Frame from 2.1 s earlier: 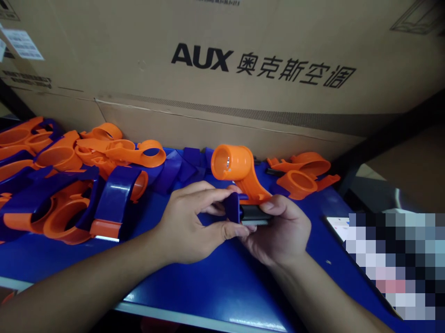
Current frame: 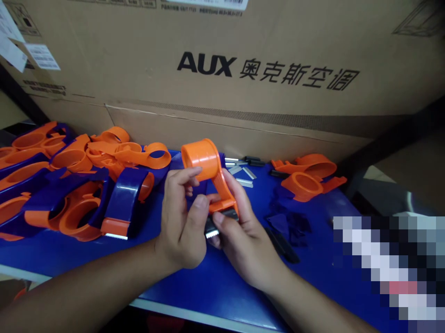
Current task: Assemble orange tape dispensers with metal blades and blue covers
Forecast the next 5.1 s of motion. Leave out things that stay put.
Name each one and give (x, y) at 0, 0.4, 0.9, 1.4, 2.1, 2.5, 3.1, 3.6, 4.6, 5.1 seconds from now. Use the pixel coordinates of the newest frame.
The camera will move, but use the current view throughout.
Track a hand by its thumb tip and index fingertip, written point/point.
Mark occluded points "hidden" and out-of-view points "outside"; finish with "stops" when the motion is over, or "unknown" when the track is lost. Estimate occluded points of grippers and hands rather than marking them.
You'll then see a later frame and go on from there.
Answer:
orange tape dispenser body with black roller: (214, 183) (211, 195) (214, 194) (216, 185) (232, 175) (280, 158) (305, 155) (313, 155) (276, 157) (225, 186)
small blue side cap: hidden hidden hidden (208, 221) (214, 198) hidden hidden hidden (280, 176) (237, 209)
curved blue cover: hidden hidden hidden hidden hidden hidden hidden hidden (201, 123) (211, 160)
left hand: (200, 197)/(199, 170) (205, 204)/(193, 165) (207, 195)/(198, 162) (190, 179)/(183, 154) (191, 176)/(183, 159) (214, 193)/(209, 170) (231, 171)/(229, 162) (229, 166)/(218, 158) (169, 100)/(177, 113) (177, 135)/(186, 146)
right hand: (213, 210)/(222, 170) (206, 226)/(216, 181) (204, 229)/(218, 181) (220, 204)/(227, 169) (228, 204)/(240, 161) (280, 176)/(290, 146) (316, 178)/(314, 146) (336, 164)/(323, 147) (326, 161)/(299, 167) (241, 206)/(232, 190)

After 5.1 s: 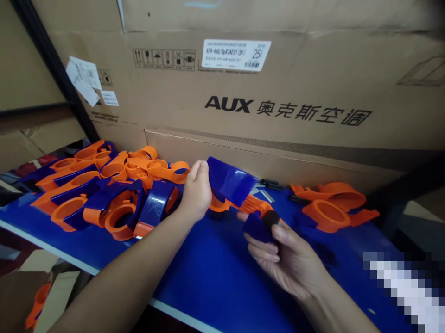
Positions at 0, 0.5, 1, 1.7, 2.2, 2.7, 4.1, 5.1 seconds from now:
orange tape dispenser body with black roller: (245, 205) (225, 203) (269, 187) (287, 186) (283, 182) (264, 187) (250, 188) (263, 184)
small blue side cap: (256, 227) hidden hidden hidden hidden hidden (268, 216) (284, 211)
curved blue cover: (231, 181) (239, 187) (248, 194) (257, 196) (232, 176) (230, 180) (232, 181) (248, 183)
right hand: (260, 224)/(251, 210) (237, 214)/(237, 203) (288, 191)/(265, 189) (306, 192)/(286, 185) (308, 190)/(277, 184) (291, 193)/(263, 190) (262, 208)/(253, 199) (278, 202)/(261, 190)

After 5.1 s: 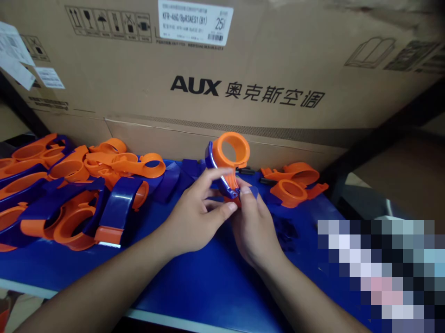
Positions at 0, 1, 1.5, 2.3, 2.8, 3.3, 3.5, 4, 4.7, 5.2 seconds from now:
orange tape dispenser body with black roller: (232, 169) (228, 173) (230, 172) (234, 171) (232, 172) (234, 172) (236, 172) (241, 171) (248, 174) (245, 175)
small blue side cap: (250, 193) (245, 201) (247, 201) (250, 200) (248, 202) (247, 204) (249, 204) (250, 207) (272, 208) (264, 207)
curved blue cover: (215, 169) (209, 169) (209, 166) (215, 166) (213, 167) (217, 167) (217, 166) (217, 163) stops
left hand: (234, 204)/(232, 172) (222, 203)/(228, 195) (229, 202)/(231, 195) (229, 202)/(233, 195) (231, 204)/(232, 198) (233, 204)/(239, 197) (235, 204)/(240, 197) (232, 192)/(238, 171) (233, 191)/(237, 165) (236, 192)/(242, 168)

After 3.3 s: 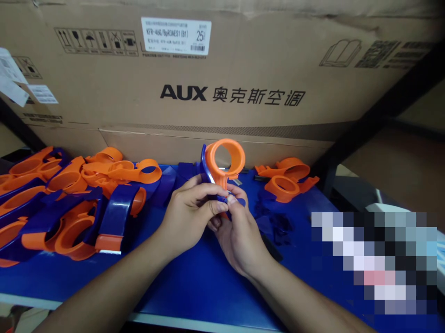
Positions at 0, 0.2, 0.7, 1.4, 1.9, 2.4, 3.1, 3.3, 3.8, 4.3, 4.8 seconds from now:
orange tape dispenser body with black roller: (225, 173) (226, 172) (229, 171) (237, 174) (235, 174) (233, 175) (232, 174) (231, 175) (227, 179) (227, 174) (229, 175)
small blue side cap: (238, 203) (239, 202) (240, 205) (260, 204) (253, 204) (233, 208) (242, 204) (241, 205) (228, 215) (227, 210) (221, 212)
left hand: (225, 203)/(229, 196) (226, 203)/(230, 196) (222, 192)/(227, 171) (222, 191)/(224, 166) (224, 192)/(229, 168) (227, 204)/(235, 181) (225, 203)/(230, 188) (227, 206)/(232, 192) (228, 209)/(234, 192) unknown
right hand: (228, 192)/(226, 190) (228, 192)/(227, 189) (239, 187)/(225, 184) (259, 182)/(229, 183) (250, 182)/(230, 187) (230, 187)/(225, 195) (229, 192)/(225, 196) (227, 192)/(224, 195) (227, 191)/(220, 198) (230, 189)/(220, 190) (223, 192)/(216, 193)

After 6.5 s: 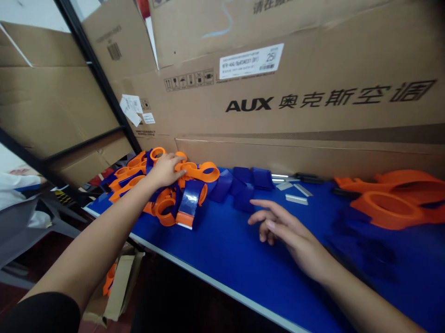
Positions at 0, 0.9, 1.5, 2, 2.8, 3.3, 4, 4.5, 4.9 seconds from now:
orange tape dispenser body: (199, 172) (326, 188) (370, 178) (303, 195) (323, 199) (326, 199) (323, 198) (330, 197) (327, 198)
serrated metal blade: (296, 200) hidden hidden (263, 190) (289, 213) (280, 217) (286, 215) (290, 214) (287, 209)
left hand: (183, 170)/(184, 158) (310, 209)/(313, 208) (300, 199)/(299, 199) (263, 190)/(264, 189) (284, 210)/(291, 210) (282, 219)/(282, 220) (269, 208)/(286, 209) (286, 220)/(294, 223) (283, 219)/(292, 221)
right hand: (264, 216)/(251, 202) (321, 192)/(326, 187) (381, 179)/(379, 182) (319, 189)/(296, 190) (334, 187)/(310, 188) (342, 188)/(319, 180) (337, 188)/(316, 182) (349, 190)/(325, 181) (338, 185)/(317, 183)

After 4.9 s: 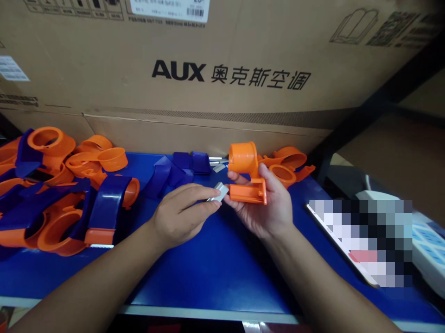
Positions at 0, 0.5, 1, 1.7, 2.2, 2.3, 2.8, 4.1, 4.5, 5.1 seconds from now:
serrated metal blade: (218, 192) (221, 195) (224, 193) (226, 201) (227, 207) (228, 207) (232, 211) (235, 203) (233, 202) (232, 200)
left hand: (214, 206)/(222, 208) (219, 204)/(221, 207) (216, 205)/(225, 206) (216, 202)/(229, 193) (216, 202)/(229, 201) (215, 202)/(228, 201) (225, 211)/(236, 207) (221, 198)/(227, 202) (220, 199)/(226, 201) (213, 196)/(226, 197)
right hand: (257, 161)/(242, 161) (261, 160)/(242, 154) (267, 162)/(249, 152) (263, 167)/(255, 151) (267, 173)/(262, 148) (264, 175)/(262, 148) (252, 178)/(250, 159) (271, 163)/(243, 164) (267, 165)/(240, 166) (262, 166)/(243, 165)

